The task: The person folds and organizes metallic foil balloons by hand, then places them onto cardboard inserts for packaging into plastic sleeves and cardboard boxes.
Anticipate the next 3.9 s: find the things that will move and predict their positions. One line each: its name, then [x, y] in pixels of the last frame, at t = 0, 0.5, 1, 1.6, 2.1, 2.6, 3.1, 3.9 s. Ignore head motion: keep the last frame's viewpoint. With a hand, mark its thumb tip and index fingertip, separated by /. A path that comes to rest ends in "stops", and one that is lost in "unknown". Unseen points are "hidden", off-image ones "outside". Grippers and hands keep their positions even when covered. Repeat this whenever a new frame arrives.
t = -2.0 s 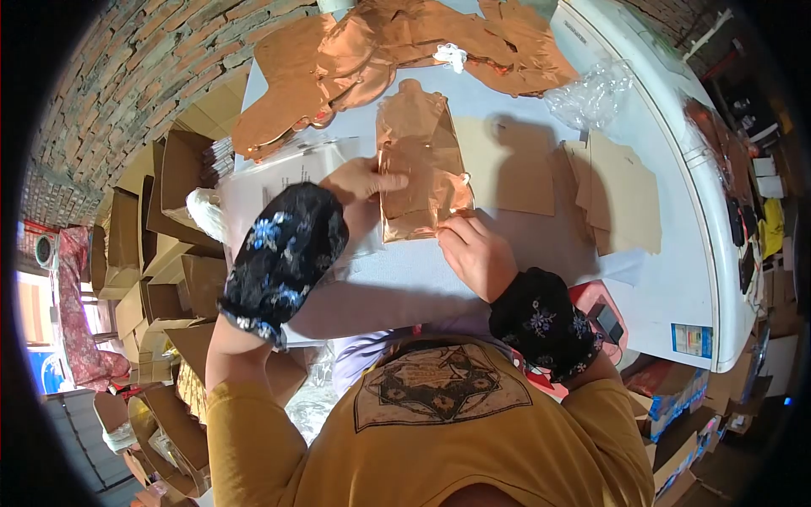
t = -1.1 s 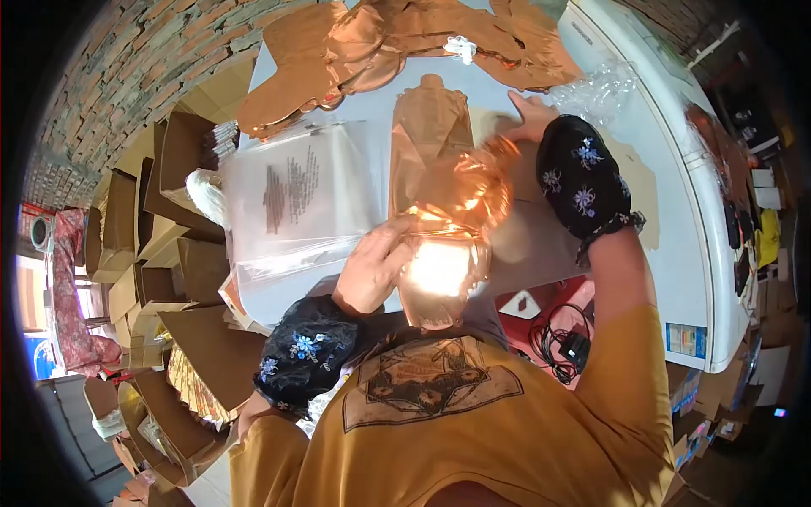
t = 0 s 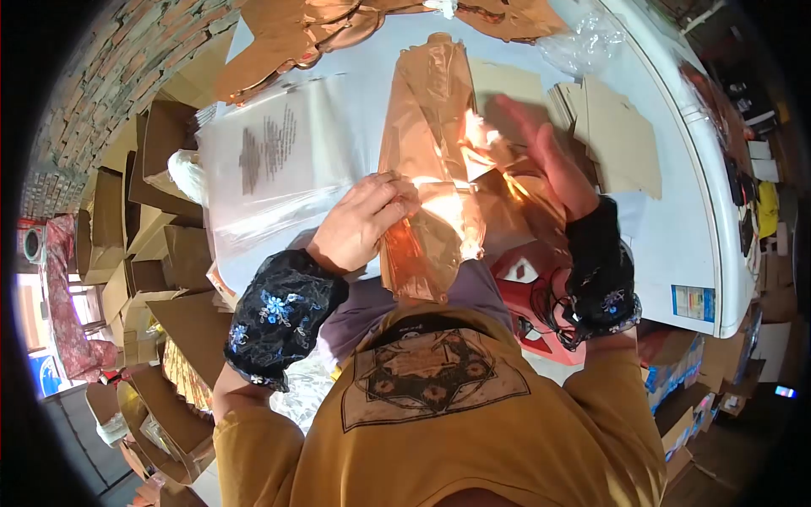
beige cardboard insert: [509, 101] [509, 101] [509, 101] [509, 101] [509, 101] [509, 101] [509, 101] [510, 120]
left hand: [394, 222]/[413, 204] [392, 224]/[411, 205] [377, 224]/[387, 181] [388, 183]/[398, 152] [396, 187]/[416, 163] [389, 197]/[414, 167] [389, 261]/[416, 235] [387, 273]/[408, 250]
right hand: [542, 123]/[500, 104] [457, 204]/[443, 183] [444, 218]/[449, 206] [448, 215]/[456, 207] [449, 225]/[437, 198] [453, 240]/[439, 209] [469, 213]/[460, 182] [496, 162]/[510, 132]

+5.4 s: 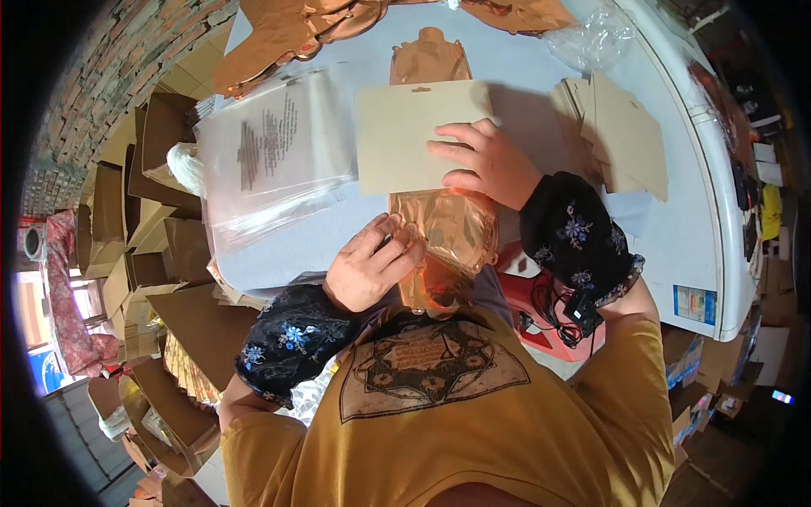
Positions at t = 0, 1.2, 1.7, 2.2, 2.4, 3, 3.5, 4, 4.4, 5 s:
copper foil balloon: [438, 203] [442, 201] [437, 123] [432, 120] [431, 115] [427, 115] [429, 112] [434, 111] stops
left hand: [403, 260]/[422, 241] [391, 205]/[399, 185] [400, 165]/[383, 157] [387, 161]/[371, 146] [403, 182]/[405, 164] [434, 208]/[428, 156] [437, 179]/[433, 136] [440, 182]/[440, 137] [438, 182]/[437, 140] [433, 176]/[441, 139]
right hand: [453, 180]/[435, 153] [456, 169]/[438, 144] [474, 129]/[462, 106] [441, 231]/[431, 162] [440, 229]/[431, 162] [465, 212]/[476, 146] [463, 211]/[478, 146] [467, 212]/[486, 138] [495, 182]/[498, 138] [481, 174]/[493, 125]

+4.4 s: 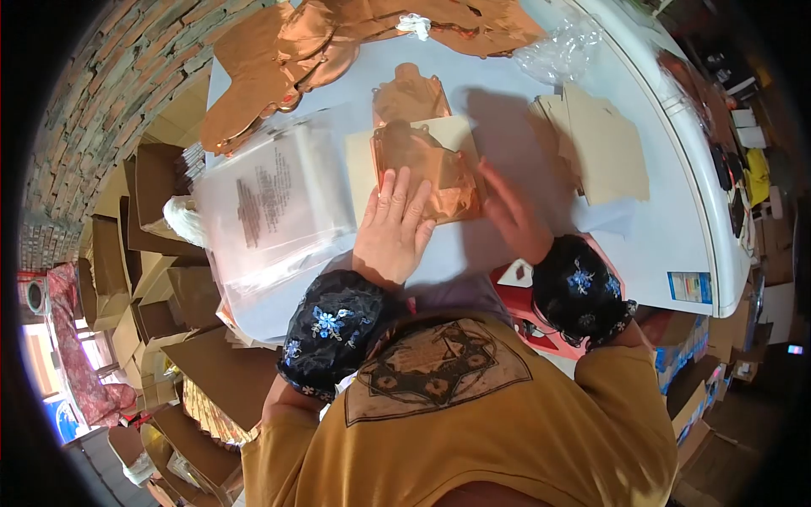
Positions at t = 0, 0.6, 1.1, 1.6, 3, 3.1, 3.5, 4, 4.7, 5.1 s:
beige cardboard insert: [414, 174] [414, 174] [414, 174] [414, 174] [414, 174] [414, 169] [456, 123] [516, 92] [510, 94] [486, 83]
left hand: [430, 222]/[425, 182] [425, 216]/[428, 180] [421, 207]/[412, 165] [418, 202]/[401, 162] [422, 202]/[408, 162] stops
right hand: [482, 215]/[481, 172] [469, 207]/[475, 160] [478, 202]/[461, 174] [481, 203]/[465, 173] [476, 147]/[483, 127] [470, 145]/[473, 136] [504, 96]/[508, 96] [561, 77]/[569, 62] [483, 168]/[480, 125] [518, 125]/[505, 100]

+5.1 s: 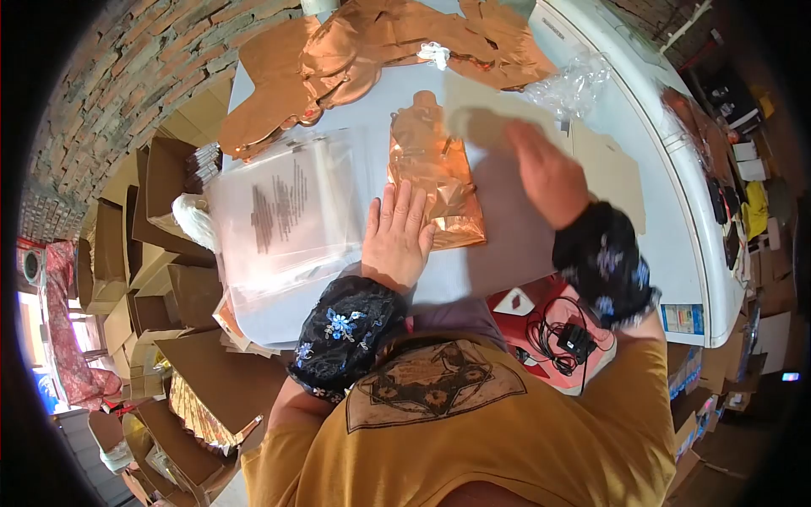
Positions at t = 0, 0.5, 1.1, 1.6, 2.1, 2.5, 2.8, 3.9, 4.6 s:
copper foil balloon: [432, 174] [432, 174] [429, 148] [427, 147] [427, 141] [427, 140] [428, 138] [429, 130] [438, 198]
beige cardboard insert: [501, 120] [453, 223] [451, 227] [447, 225] [444, 218] stops
left hand: [430, 226]/[419, 191] [427, 232]/[425, 197] [383, 188]/[395, 181] [384, 170]/[399, 168] [377, 158]/[395, 164] [389, 138]/[387, 130] [403, 141]/[386, 129] [409, 134]/[416, 127] [406, 188]/[414, 182]
right hand: [525, 160]/[515, 135] [450, 238]/[446, 211] [447, 234]/[432, 208] [448, 229]/[432, 207] [435, 223]/[423, 200] [435, 221]/[424, 199] [436, 221]/[425, 200] [434, 221]/[423, 201] [425, 224]/[432, 206]

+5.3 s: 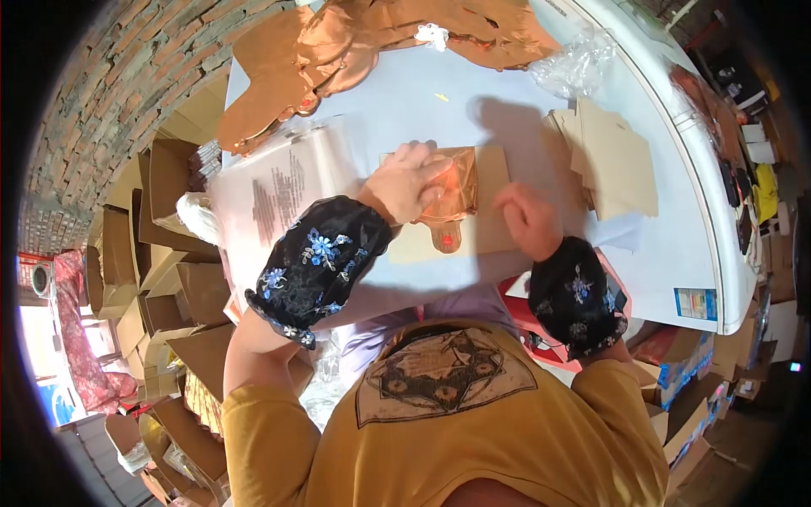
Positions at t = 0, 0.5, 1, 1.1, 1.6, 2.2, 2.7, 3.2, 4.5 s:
beige cardboard insert: [446, 205] [446, 205] [446, 205] [446, 205] [458, 204] [582, 142] [573, 139] [535, 260] [431, 206]
left hand: [433, 191]/[447, 164] [444, 198]/[448, 160] [449, 203]/[452, 164] [448, 203]/[451, 164] [449, 204]/[452, 165] [448, 203]/[453, 167] [448, 203]/[452, 165] [445, 193]/[445, 158] [456, 228]/[442, 161]
right hand: [498, 213]/[490, 201] [455, 188]/[457, 149] [473, 203]/[474, 163] [474, 202]/[478, 163] [507, 234]/[512, 214] [629, 171]/[624, 166] [622, 169]/[617, 163] [599, 253]/[591, 249] [481, 217]/[486, 195]

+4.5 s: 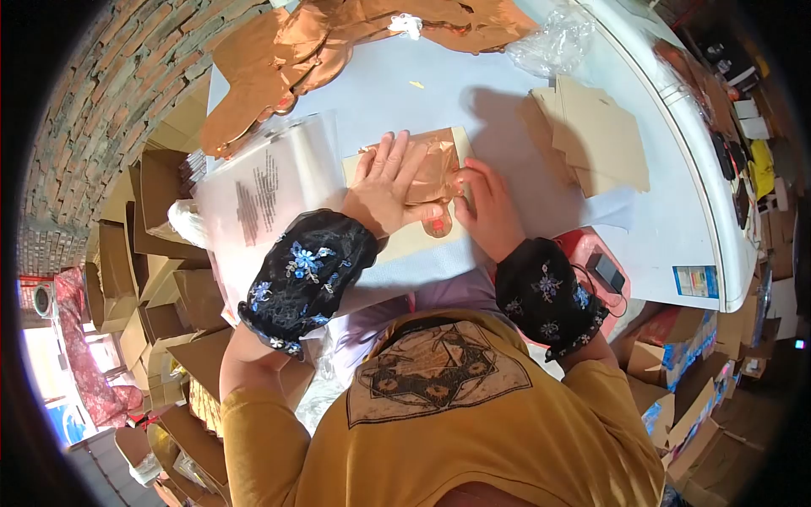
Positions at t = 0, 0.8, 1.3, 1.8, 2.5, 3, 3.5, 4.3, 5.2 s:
left hand: [437, 214]/[419, 147] [442, 236]/[424, 152] [446, 244]/[426, 161] [446, 235]/[428, 160] [446, 236]/[428, 163] [447, 225]/[425, 160] [443, 217]/[424, 160] [423, 194]/[411, 158] unknown
right hand: [462, 201]/[465, 178] [458, 212]/[466, 176] [457, 215]/[466, 178] [458, 214]/[463, 179] [438, 194]/[446, 142] [452, 212]/[465, 157] [452, 214]/[462, 163] [423, 175]/[420, 138] [498, 199]/[503, 193]

